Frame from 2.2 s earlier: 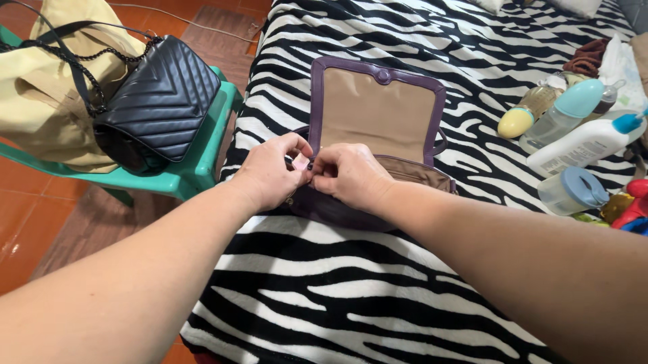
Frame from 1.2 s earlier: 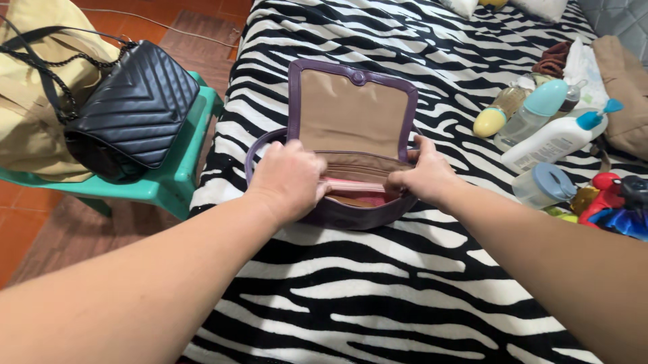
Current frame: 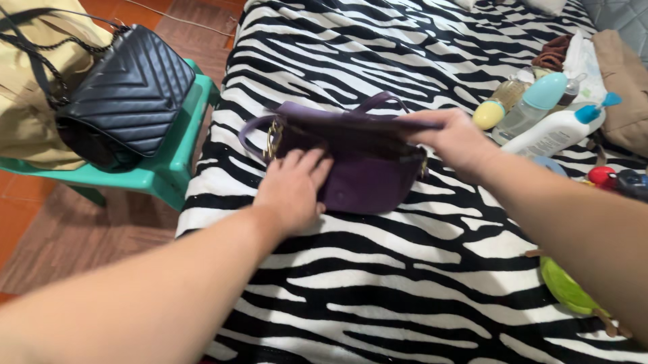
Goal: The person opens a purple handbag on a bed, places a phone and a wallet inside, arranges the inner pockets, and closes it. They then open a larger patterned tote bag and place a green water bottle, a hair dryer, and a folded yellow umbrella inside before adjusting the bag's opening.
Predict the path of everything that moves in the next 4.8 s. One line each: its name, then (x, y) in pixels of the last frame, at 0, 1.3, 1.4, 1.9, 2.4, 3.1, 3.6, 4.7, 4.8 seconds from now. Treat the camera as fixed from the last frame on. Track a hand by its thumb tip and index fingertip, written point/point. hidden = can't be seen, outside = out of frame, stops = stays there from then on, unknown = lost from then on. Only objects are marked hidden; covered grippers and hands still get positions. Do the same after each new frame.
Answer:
purple handbag: (349, 160) (342, 162) (342, 161) (340, 162) (344, 170) (355, 262) (335, 222) (35, 38) (43, 40)
left hand: (323, 210)/(328, 160) (362, 190)/(338, 159) (361, 194)/(334, 166) (324, 192)/(270, 141) (301, 181)/(288, 170) (249, 32)/(257, 61) outside (79, 26)/(31, 14) (88, 33)/(39, 21)
right hand: (403, 139)/(393, 126) (401, 163)/(382, 148) (402, 164)/(377, 147) (388, 185)/(368, 159) (383, 163)/(380, 161) (389, 220)/(386, 192) (397, 197)/(376, 179) (180, 39)/(205, 32) (228, 83)/(239, 84)

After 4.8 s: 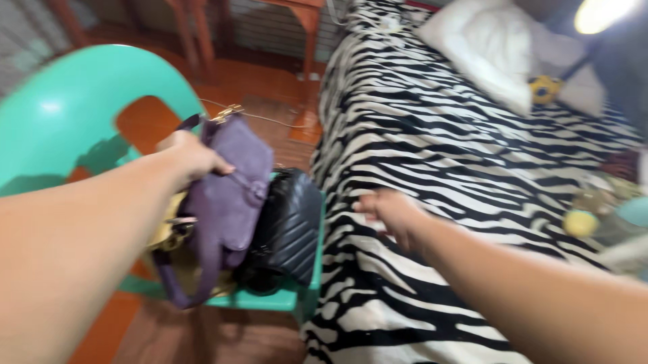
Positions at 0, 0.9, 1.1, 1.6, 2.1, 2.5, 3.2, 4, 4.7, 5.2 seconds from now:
left hand: (243, 169)/(200, 159) (196, 167)/(145, 133) (214, 111)/(207, 114) (401, 114)/(450, 141) (633, 354)/(625, 275) (567, 293)/(547, 250) outside outside outside outside
right hand: (352, 203)/(350, 198) (325, 242)/(327, 245) (332, 224)/(322, 228) (416, 205)/(415, 173) outside/(569, 249) (602, 302)/(598, 291) outside outside outside outside

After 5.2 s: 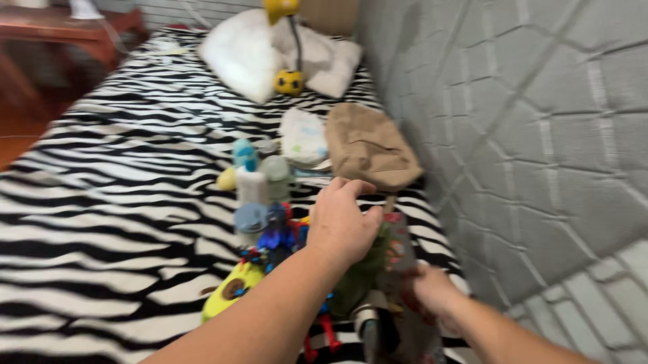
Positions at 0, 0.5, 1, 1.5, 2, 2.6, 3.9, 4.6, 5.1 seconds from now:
gray patterned tote bag: (403, 283) (398, 278) (435, 286) (504, 160) (244, 70) (24, 251) (50, 211) (45, 189) (68, 209)
left hand: (378, 210)/(369, 191) (387, 249)/(384, 204) (364, 251)/(369, 219) (406, 201)/(388, 163) (157, 73)/(135, 69) (104, 188)/(110, 204) (80, 204)/(87, 177) (60, 207)/(88, 167) (92, 234)/(110, 181)
right hand: (411, 286)/(400, 283) (374, 332)/(377, 301) (472, 225)/(457, 243) outside outside (198, 221)/(192, 236) (228, 240)/(223, 160) (239, 235)/(208, 151) (241, 232)/(223, 172)

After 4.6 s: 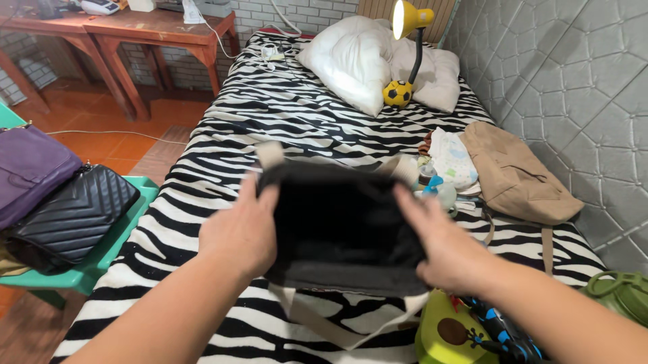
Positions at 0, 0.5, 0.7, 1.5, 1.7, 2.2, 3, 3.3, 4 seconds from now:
gray patterned tote bag: (342, 235) (349, 253) (361, 249) (378, 252) (376, 247) (365, 255) (371, 263) (359, 270) (339, 264)
green water bottle: (620, 298) (620, 298) (620, 298) (620, 298) (597, 317) (608, 309) (506, 201) (388, 242) (388, 238)
left hand: (261, 230)/(275, 188) (283, 258)/(287, 202) (305, 264)/(298, 199) (332, 257)/(322, 197) (341, 255)/(324, 192) (326, 270)/(308, 200) (363, 250)/(333, 181) (340, 265)/(317, 192) (309, 270)/(292, 193)
right hand: (424, 270)/(394, 179) (413, 263)/(395, 199) (369, 273)/(357, 255) (597, 295)/outside (575, 306)/(639, 293) (610, 282)/(607, 282) (518, 190)/(516, 167) (375, 239)/(387, 211) (383, 248)/(401, 209)

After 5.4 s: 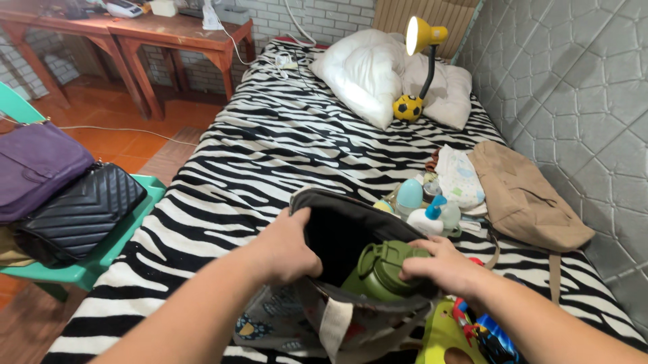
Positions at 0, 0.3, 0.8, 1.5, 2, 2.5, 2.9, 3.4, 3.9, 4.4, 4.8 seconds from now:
gray patterned tote bag: (349, 288) (368, 279) (363, 269) (319, 279) (333, 289) (328, 287) (322, 278) (305, 291) (301, 279) (301, 284) (315, 293)
green water bottle: (385, 273) (384, 279) (387, 272) (387, 272) (353, 284) (357, 268) (299, 258) (273, 263) (274, 239) (246, 269) (298, 289)
left hand: (317, 268)/(302, 210) (332, 253)/(318, 214) (309, 249)/(308, 225) (274, 260)/(266, 212) (294, 277)/(288, 219) (279, 276)/(276, 222) (258, 269)/(259, 208) (244, 266)/(247, 234) (247, 237)/(242, 225) (258, 254)/(249, 236) (281, 249)/(251, 246)
right hand: (404, 270)/(408, 252) (394, 248)/(397, 254) (408, 228)/(419, 235) (369, 240)/(370, 253) (346, 269)/(356, 251) (352, 245)/(353, 228) (288, 257)/(293, 235) (256, 267)/(260, 238) (258, 241)/(269, 228) (296, 272)/(267, 252) (389, 301)/(386, 290)

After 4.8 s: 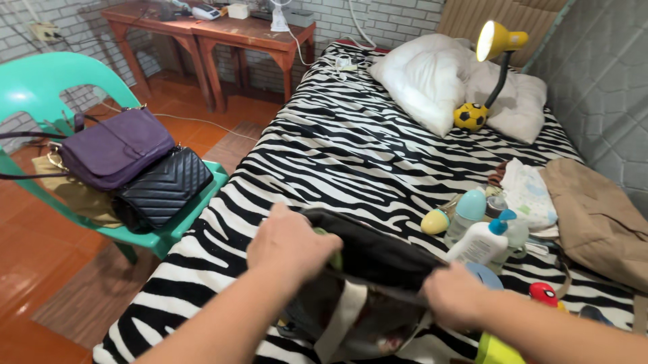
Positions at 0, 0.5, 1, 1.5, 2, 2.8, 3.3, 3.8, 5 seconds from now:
gray patterned tote bag: (359, 293) (370, 277) (384, 303) (378, 297) (372, 291) (371, 297) (353, 296) (360, 300) (356, 308)
black and blue toy lizard: (594, 315) (594, 315) (594, 315) (594, 315) (594, 315) (594, 315) (594, 315) outside (642, 275)
left hand: (334, 244)/(304, 238) (287, 228)/(300, 212) (301, 248)/(322, 250) (329, 238)/(284, 237) (298, 233)/(298, 235) (401, 315)/(389, 266) (411, 313)/(380, 243) (414, 297)/(382, 223) (380, 226)/(404, 211)
right hand: (434, 315)/(431, 303) (476, 259)/(461, 255) (454, 282)/(467, 264) (450, 264)/(431, 223) (460, 270)/(428, 222) (463, 274)/(440, 242) outside outside (613, 269)/(537, 283)

